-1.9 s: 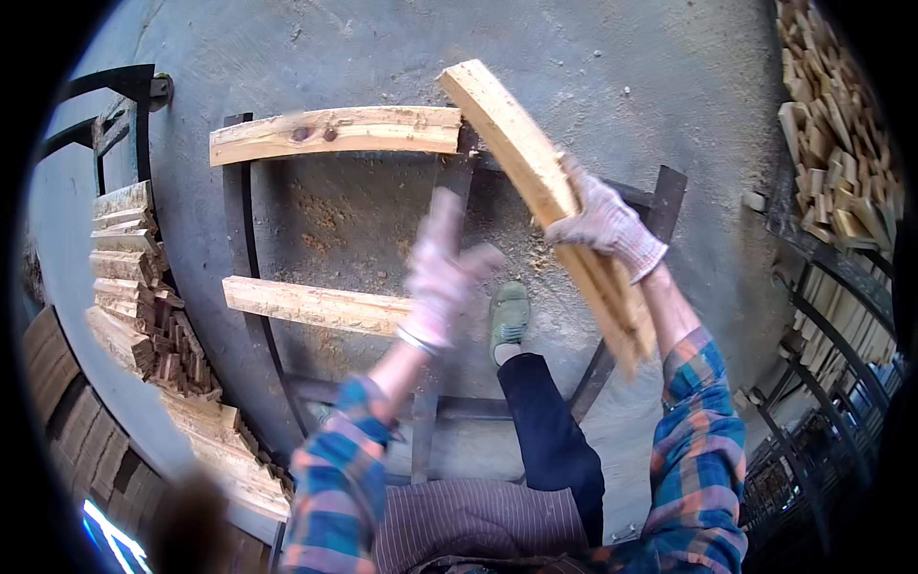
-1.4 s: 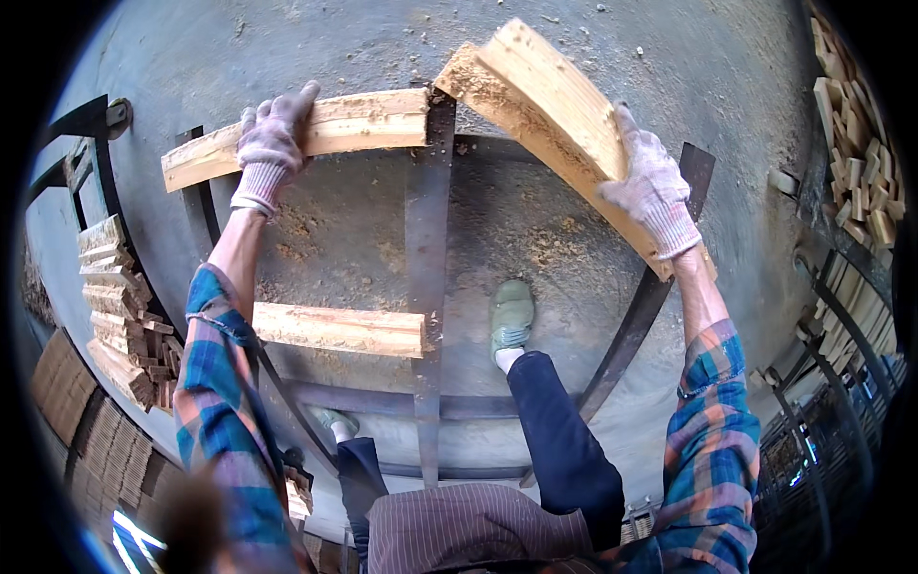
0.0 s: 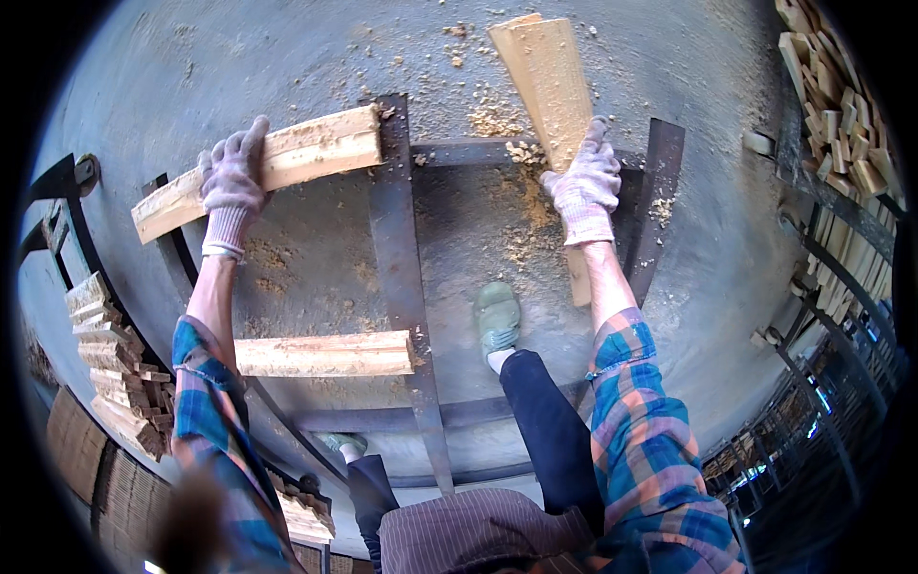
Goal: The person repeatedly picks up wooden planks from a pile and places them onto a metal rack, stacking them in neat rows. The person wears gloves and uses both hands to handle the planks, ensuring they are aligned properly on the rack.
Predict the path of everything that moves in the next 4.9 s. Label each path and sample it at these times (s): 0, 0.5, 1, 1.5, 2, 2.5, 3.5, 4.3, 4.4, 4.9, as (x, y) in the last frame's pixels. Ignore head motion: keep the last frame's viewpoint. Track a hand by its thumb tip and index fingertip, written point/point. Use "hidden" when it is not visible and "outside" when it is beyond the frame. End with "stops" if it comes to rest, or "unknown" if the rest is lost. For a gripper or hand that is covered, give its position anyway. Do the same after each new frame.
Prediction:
pair of wooden planks: (564, 136) (559, 146) (531, 125) (538, 120) (545, 113) (542, 110) (563, 93) stops
pair of wooden planks: hidden hidden hidden hidden hidden hidden (222, 458) (235, 478) (242, 471) (291, 502)
left hand: (249, 173)/(264, 122) (247, 181)/(262, 121) (246, 179)/(265, 126) (243, 158)/(268, 112) (256, 168)/(269, 107) (246, 162)/(271, 107) (302, 484)/(295, 488) (254, 488)/(251, 468) (268, 466)/(270, 457) (395, 514)/(374, 494)
right hand: (550, 177)/(603, 124) (553, 198)/(586, 111) (562, 166)/(533, 113) (561, 147)/(507, 105) (554, 126)/(504, 97) (554, 113)/(499, 94) (311, 466)/(285, 433) (287, 491)/(281, 465) (295, 498)/(288, 468) (301, 514)/(275, 466)

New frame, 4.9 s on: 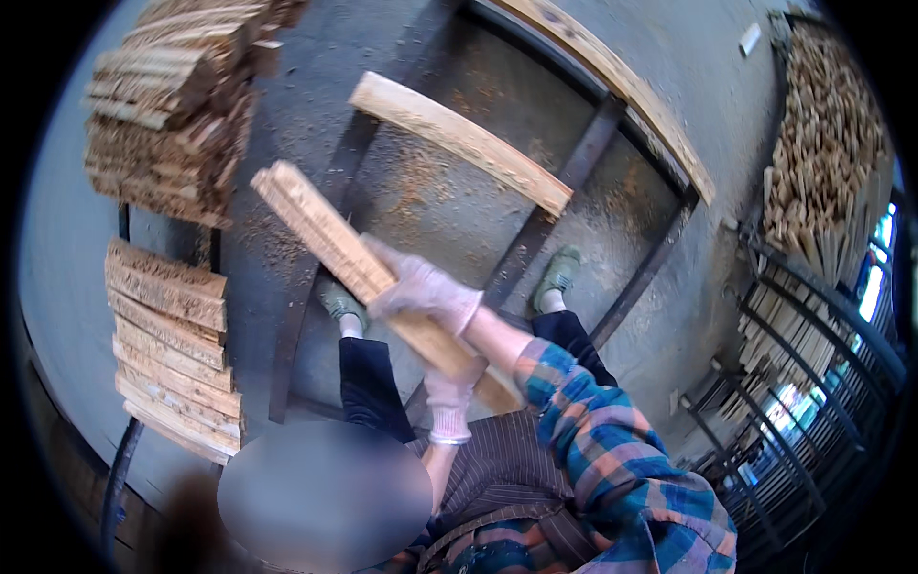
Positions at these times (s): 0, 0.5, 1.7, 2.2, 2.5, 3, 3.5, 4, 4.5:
pair of wooden planks: (380, 284) (634, 245) (611, 246) (604, 250) (604, 247) (614, 250) stops
thick bundle of wooden planks: (166, 294) (166, 294) (166, 294) (166, 294) (166, 294) (166, 294) (174, 288) (168, 302) (184, 312)
left hand: (481, 361)/(440, 344) (449, 177)/(485, 130) (446, 155)/(479, 133) (453, 161)/(480, 139) (508, 188)/(507, 139) (280, 381)/(271, 392) (234, 342)/(251, 323) (211, 322)/(218, 322) (249, 362)/(262, 347)
right hand: (374, 314)/(368, 237) (623, 267)/(626, 230) (592, 237)/(600, 233) (599, 256)/(603, 239) (608, 261)/(606, 230) (401, 310)/(398, 273) (239, 284)/(254, 250) (217, 272)/(240, 259) (223, 283)/(242, 280)

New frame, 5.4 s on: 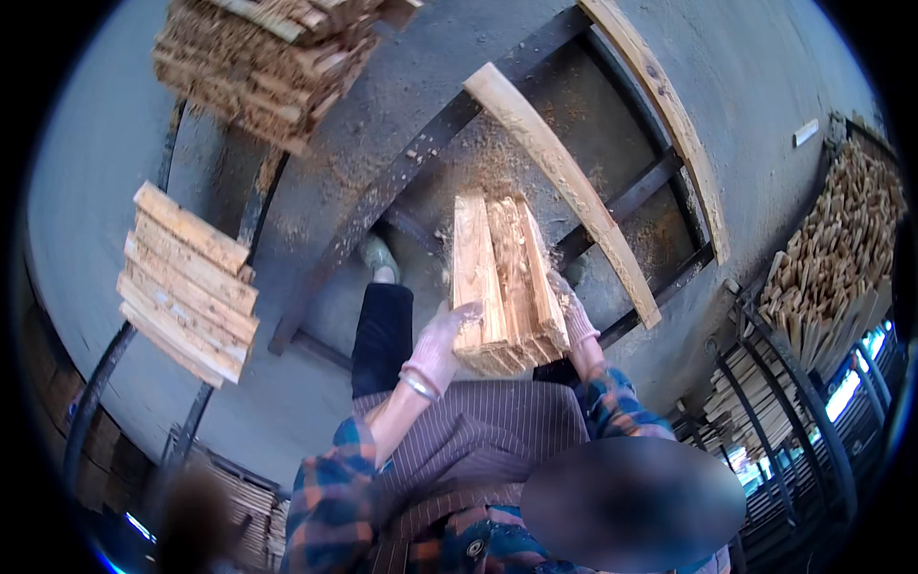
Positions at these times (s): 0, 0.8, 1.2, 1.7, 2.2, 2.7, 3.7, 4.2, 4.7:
thick bundle of wooden planks: (502, 280) (521, 290) (639, 179) (620, 149) (616, 137) (613, 133) (603, 112) (592, 114) (604, 135)
left hand: (475, 329)/(468, 303) (453, 318)/(453, 294) (581, 203)/(566, 148) (557, 123)/(562, 81) (553, 121)/(548, 56) (498, 75)/(515, 34) (516, 58)/(505, 10) (484, 20)/(482, 23) (510, 25)/(495, 26)
right hand: (554, 285)/(541, 286) (547, 292)/(527, 278) (649, 220)/(632, 191) (634, 186)/(633, 179) (628, 180)/(631, 170) (639, 203)/(645, 197) (628, 194)/(626, 187) (602, 163)/(656, 176) (626, 195)/(669, 200)

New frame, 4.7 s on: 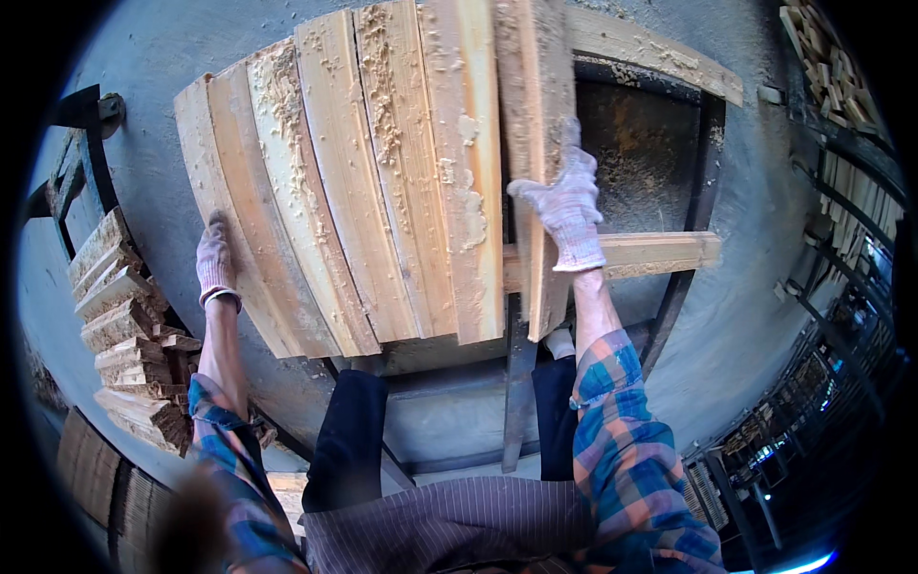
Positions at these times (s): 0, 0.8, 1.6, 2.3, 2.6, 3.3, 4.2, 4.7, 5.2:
thick bundle of wooden planks: (390, 179) (375, 186) (361, 218) stops
bundle of wooden planks: (292, 496) (292, 496) (292, 496) (292, 496) (292, 496) (319, 495) (319, 506) (314, 486) (317, 491)
short wooden slat: hidden hidden hidden hidden hidden hidden hidden (285, 454) (269, 441)
left hand: (218, 216)/(223, 215) (209, 241)/(215, 229) (250, 313)/(214, 316) (437, 514)/(438, 506) (399, 509)/(410, 490) (369, 502)/(363, 483) (346, 493)/(346, 483) (343, 475)/(335, 467) (327, 486)/(326, 474)
right hand: (511, 191)/(576, 122) (421, 203)/(474, 135) (603, 190)/(613, 155) (489, 385)/(476, 346) (344, 453)/(345, 431) (308, 459)/(325, 445) (346, 507)/(328, 471) (289, 498)/(272, 483) (298, 486)/(277, 471)

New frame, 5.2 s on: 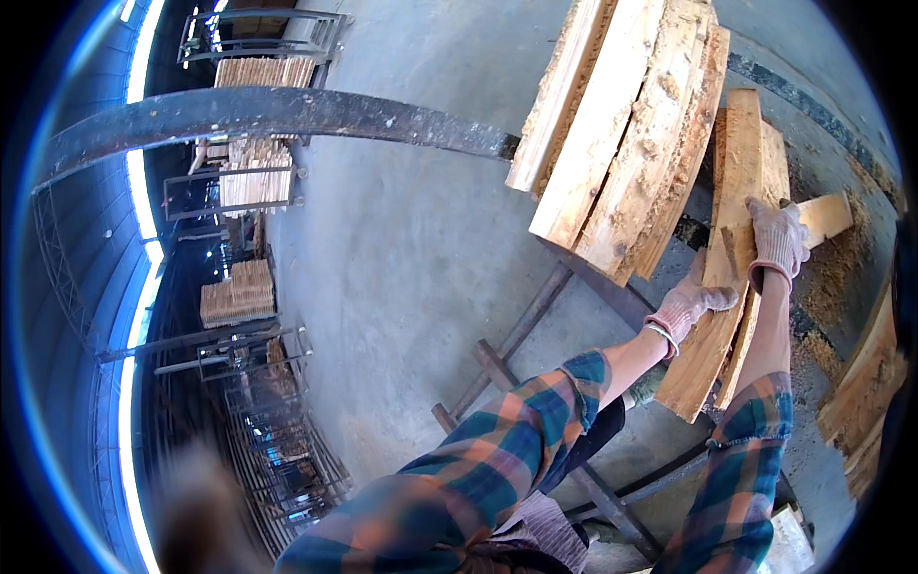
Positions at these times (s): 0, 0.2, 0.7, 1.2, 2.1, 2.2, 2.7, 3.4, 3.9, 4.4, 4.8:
bundle of wooden planks: (732, 258) (725, 269) (726, 262) (692, 487) outside outside outside outside outside outside outside
short wooden slat: (796, 230) hidden hidden hidden hidden hidden (609, 520) stops
small stack of planks: hidden hidden hidden hidden hidden hidden hidden hidden hidden outside (714, 570)
left hand: (724, 296)/(713, 258) (685, 294)/(700, 297) (688, 291)/(700, 293) (620, 518)/(623, 481) (630, 561)/(620, 556) (629, 554)/(620, 546) outside outside outside outside (700, 561)/outside
right hand: (748, 199)/(787, 212) (726, 283)/(764, 259) (750, 293)/(765, 273) (671, 521)/(680, 500) outside/(628, 560) (639, 568)/(634, 551) outside outside outside outside outside

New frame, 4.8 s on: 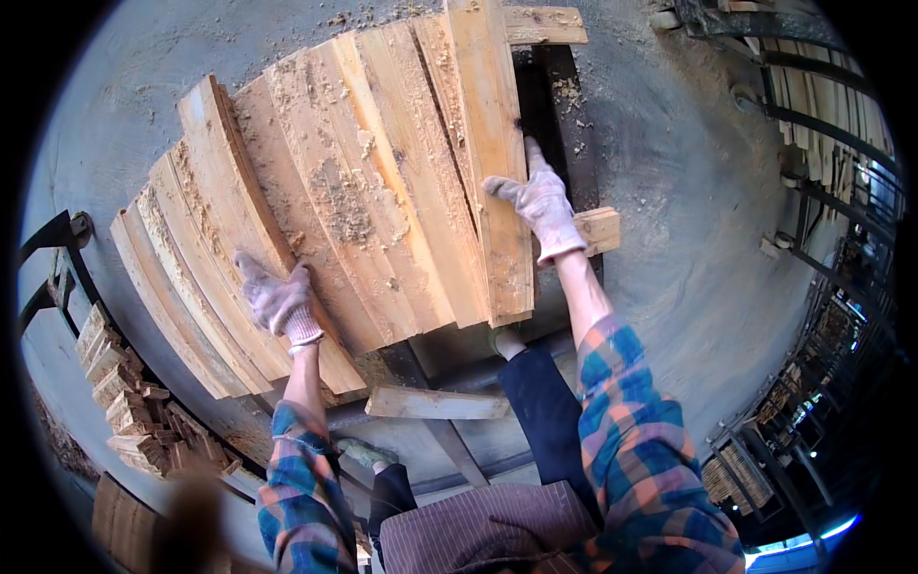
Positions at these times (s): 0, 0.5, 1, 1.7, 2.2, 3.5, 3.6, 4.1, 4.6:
bundle of wooden planks: (459, 172) (478, 161) (478, 163) (499, 177) stops
small stack of planks: (261, 244) (254, 233) (246, 242) (235, 253) (245, 253) (234, 263) (229, 260) (234, 276) (266, 380)
single wooden plank: hidden hidden hidden (539, 149) (590, 147) (556, 313) (612, 274) (628, 203) (293, 386)
left hand: (298, 260)/(234, 258) (294, 273)/(233, 260) (283, 282)/(225, 271) (269, 285)/(217, 276) (278, 274)/(230, 265) (268, 291)/(211, 276) (263, 282)/(212, 272) (266, 293)/(204, 281) (290, 401)/(288, 372)
right hand: (492, 176)/(516, 145) (534, 164)/(583, 104) (533, 150)/(564, 111) (538, 159)/(538, 140) (602, 141)/(614, 121) (549, 314)/(552, 314) (614, 276)/(606, 272) (623, 203)/(623, 173) (319, 424)/(297, 360)

